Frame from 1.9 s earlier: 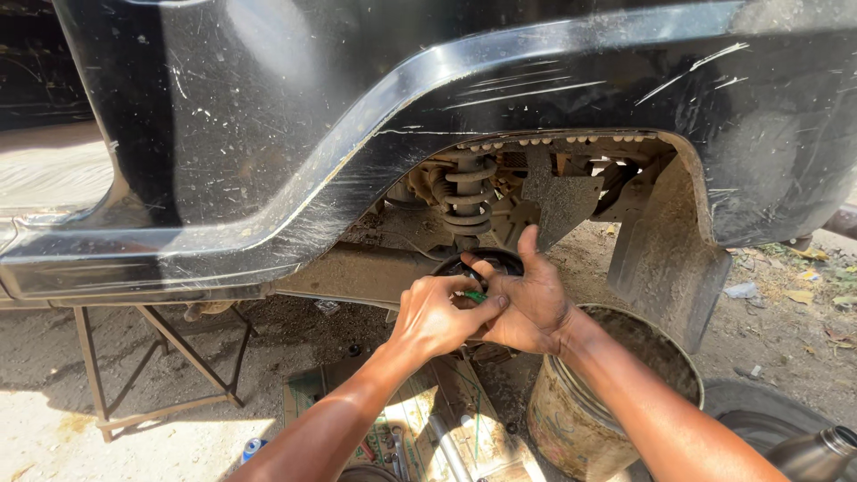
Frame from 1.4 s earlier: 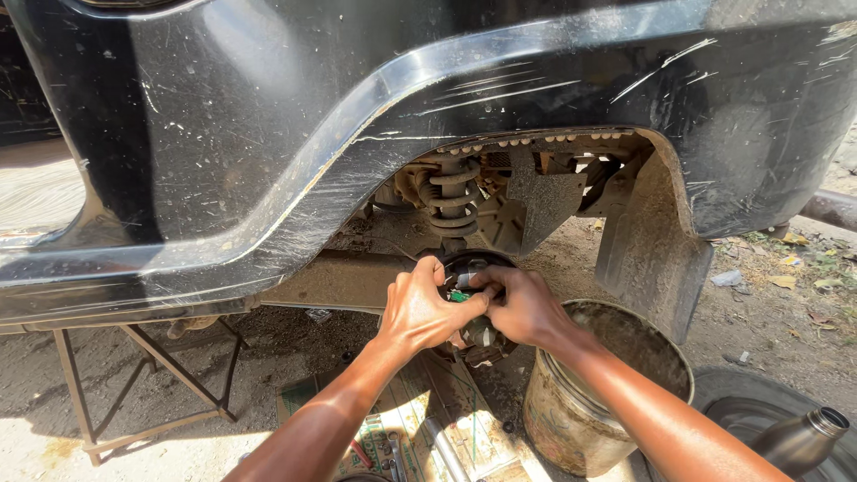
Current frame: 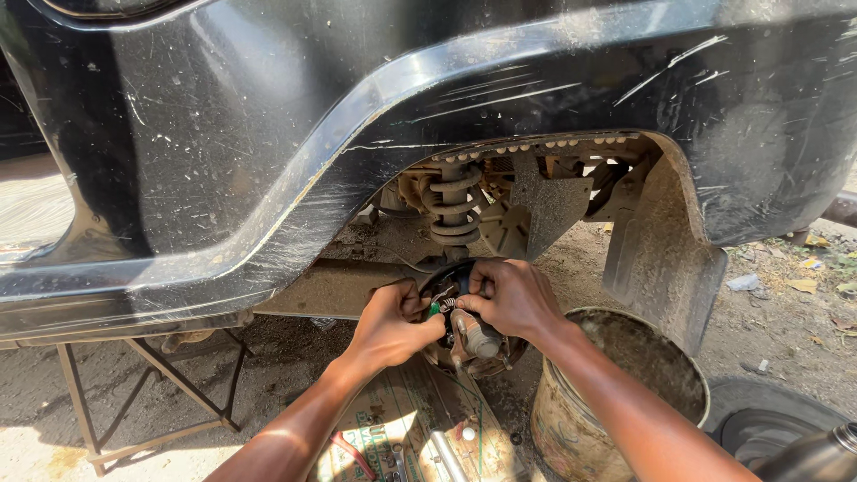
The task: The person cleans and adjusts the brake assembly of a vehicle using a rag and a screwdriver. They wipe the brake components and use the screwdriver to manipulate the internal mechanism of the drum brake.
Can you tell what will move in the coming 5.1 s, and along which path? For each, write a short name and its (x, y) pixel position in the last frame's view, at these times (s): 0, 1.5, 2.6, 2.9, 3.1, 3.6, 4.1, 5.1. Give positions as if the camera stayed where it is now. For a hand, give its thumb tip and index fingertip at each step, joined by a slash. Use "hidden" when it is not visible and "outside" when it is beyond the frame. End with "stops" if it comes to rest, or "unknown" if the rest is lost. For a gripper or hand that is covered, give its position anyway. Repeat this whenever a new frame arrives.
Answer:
small green-handled screwdriver: (435, 308) (447, 309) hidden hidden (447, 327) (439, 318) (434, 321) (443, 311)
left hand: (441, 319)/(418, 317) (457, 320)/(451, 306) (435, 348)/(453, 318) (433, 345)/(453, 321) (436, 340)/(451, 316) (436, 318)/(439, 305) (445, 314)/(439, 310) (450, 315)/(443, 304)
right hand: (463, 307)/(478, 299) (452, 295)/(453, 278) (446, 305)/(455, 281) (446, 294)/(456, 279) (444, 295)/(454, 273) (454, 299)/(459, 275) (454, 296)/(461, 274) (469, 351)/(478, 342)

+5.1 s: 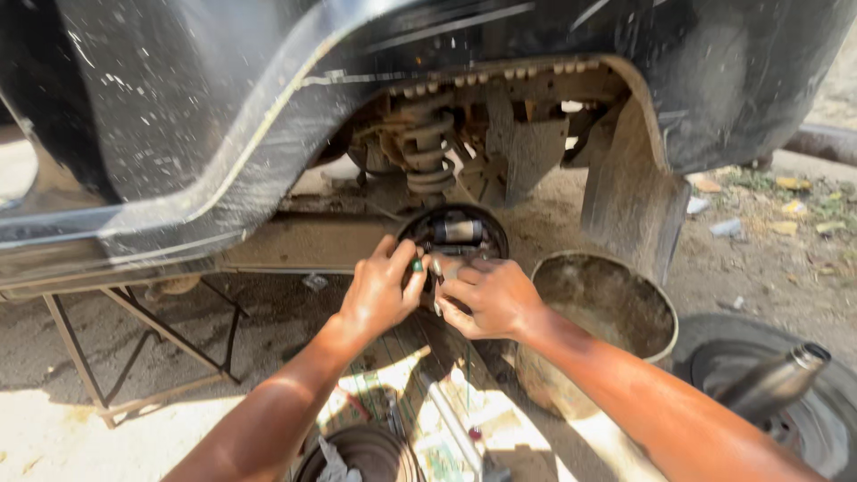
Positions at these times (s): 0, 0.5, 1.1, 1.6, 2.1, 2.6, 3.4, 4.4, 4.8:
long green-handled screwdriver: hidden hidden hidden outside outside outside (495, 314) (494, 244) (494, 250)
right hand: (444, 304)/(453, 295) (440, 293)/(444, 287) (477, 363)/(482, 352) (481, 464)/(475, 443) outside outside (502, 310)/(499, 302) (504, 249)/(511, 248) (493, 249)/(505, 248)

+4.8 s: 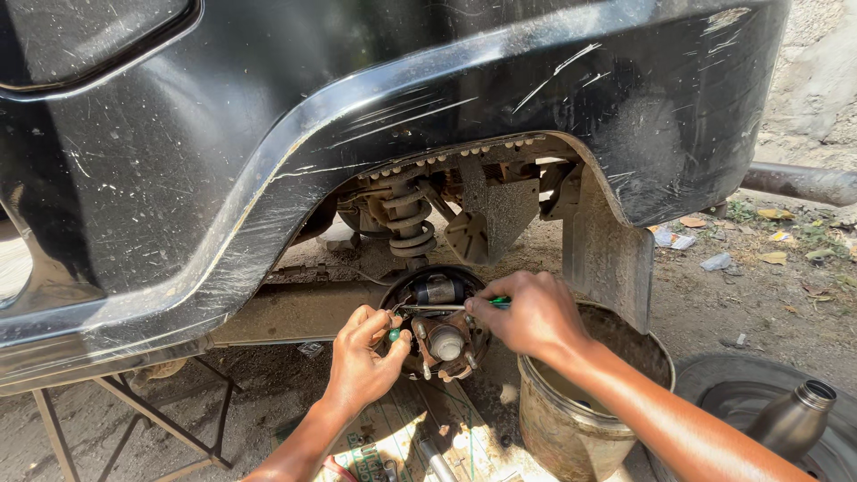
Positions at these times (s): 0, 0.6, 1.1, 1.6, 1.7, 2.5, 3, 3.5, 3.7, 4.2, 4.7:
small green-handled screwdriver: (394, 333) (398, 333) (399, 333) (397, 333) (399, 334) (411, 332) (417, 324) (415, 310) stops
long green-handled screwdriver: (471, 307) (433, 316) (452, 303) (457, 295) (459, 295) (427, 306) (423, 307) (416, 308) (415, 309) (431, 305) (448, 302)
left hand: (404, 335)/(395, 325) (411, 336)/(402, 325) (410, 341)/(400, 325) (410, 341)/(399, 324) (411, 342)/(400, 324) (423, 341)/(413, 323) (432, 337)/(415, 313) (406, 334)/(390, 304) (409, 334)/(391, 302) (442, 329)/(424, 292) (441, 315)/(416, 298)
right hand: (474, 304)/(486, 301) (443, 322)/(449, 316) (453, 307)/(461, 295) (468, 294)/(470, 290) (469, 294)/(470, 286) (442, 302)/(442, 303) (442, 303)/(440, 305) (439, 304)/(440, 311) (440, 303)/(438, 306) (438, 299)/(441, 298) (455, 304)/(457, 291)

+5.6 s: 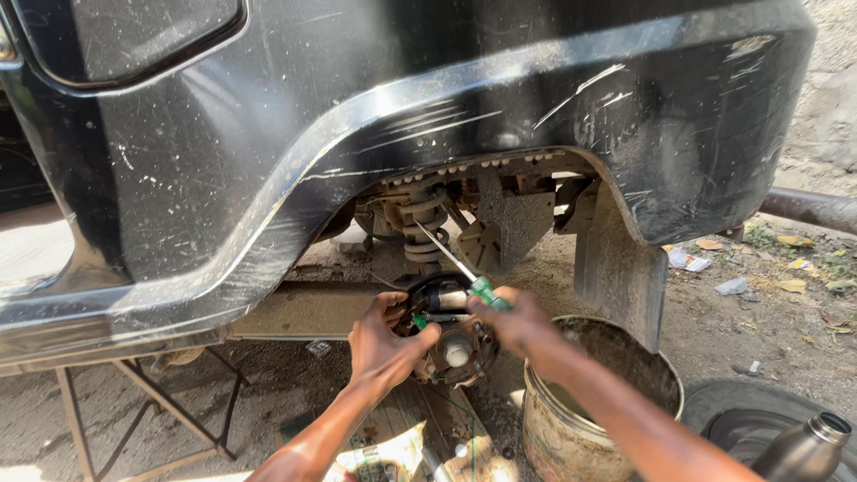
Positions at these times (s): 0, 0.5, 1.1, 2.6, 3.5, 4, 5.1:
small green-handled screwdriver: (419, 321) (419, 315) (421, 315) (417, 336) (414, 333) stops
long green-handled screwdriver: (470, 276) (423, 282) (428, 276) (419, 282) (453, 289) (485, 311) (462, 319)
left hand: (434, 332)/(401, 298) (435, 321)/(405, 311) (437, 320)/(406, 307) (428, 348)/(426, 330) (423, 342)/(418, 324) stops
right hand: (465, 310)/(479, 317) (444, 316)/(447, 308) (439, 318)/(453, 304) (423, 315)/(456, 299) (461, 297)/(463, 284) (494, 318)/(499, 305) (463, 324)/(473, 313)

